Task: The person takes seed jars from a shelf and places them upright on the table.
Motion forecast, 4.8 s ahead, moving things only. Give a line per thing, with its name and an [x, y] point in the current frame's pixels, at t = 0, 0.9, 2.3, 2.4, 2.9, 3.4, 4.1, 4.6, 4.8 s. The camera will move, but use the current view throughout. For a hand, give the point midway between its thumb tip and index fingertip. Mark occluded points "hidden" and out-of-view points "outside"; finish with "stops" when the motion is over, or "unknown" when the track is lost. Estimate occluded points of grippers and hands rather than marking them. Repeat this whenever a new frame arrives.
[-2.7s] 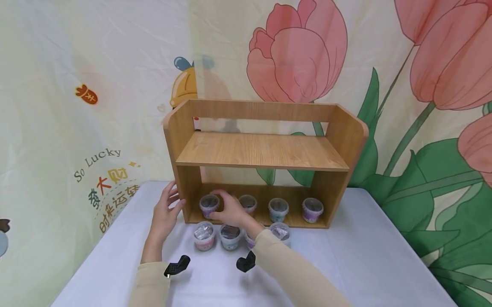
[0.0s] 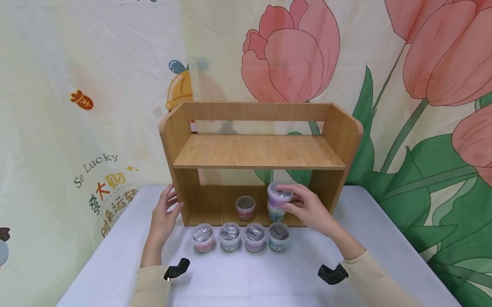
purple seed jar: [279, 196] [306, 224] [302, 237] stops
right hand: [277, 199] [305, 227] [300, 233] [294, 227] [255, 206] [239, 209] [238, 210] [236, 210] [235, 207]

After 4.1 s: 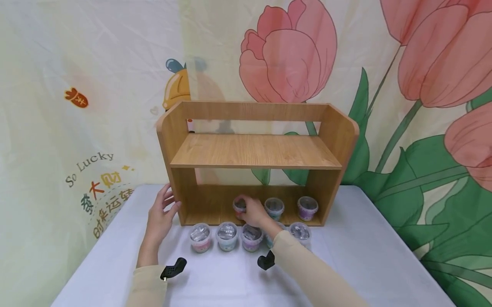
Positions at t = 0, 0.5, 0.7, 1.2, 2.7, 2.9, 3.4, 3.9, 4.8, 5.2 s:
pink seed jar: [241, 206] [239, 206] [238, 204] [267, 193] [327, 224] [326, 229] [324, 236] stops
right hand: [235, 210] [233, 210] [233, 207] [261, 196] [324, 227] [324, 232] [321, 239] [321, 239] [289, 202] [277, 200]

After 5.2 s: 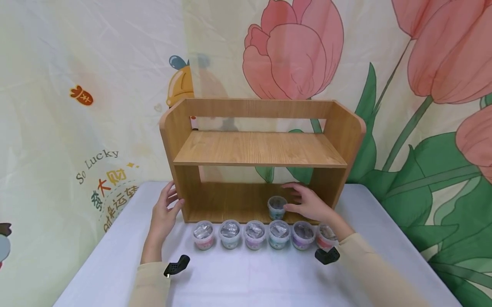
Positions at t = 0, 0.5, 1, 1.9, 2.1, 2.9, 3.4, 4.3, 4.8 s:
teal seed jar: [277, 207] [277, 207] [275, 207] [305, 198] [324, 201] [359, 224] [355, 233] [351, 238] [351, 238]
right hand: [281, 198] [272, 207] [271, 209] [300, 200] [320, 204] [354, 224] [350, 235] [350, 229] [316, 213]

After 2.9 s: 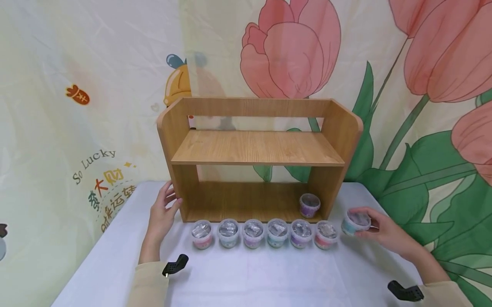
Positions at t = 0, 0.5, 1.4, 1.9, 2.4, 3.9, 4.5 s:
teal seed jar: [356, 223] [352, 231] [348, 237] stops
purple seed jar: [309, 205] [309, 205] [309, 205] [309, 205] [309, 205] [302, 202] [338, 201]
right hand: [352, 222] [348, 233] [347, 227] [313, 212] [303, 207] [297, 204] [333, 204]

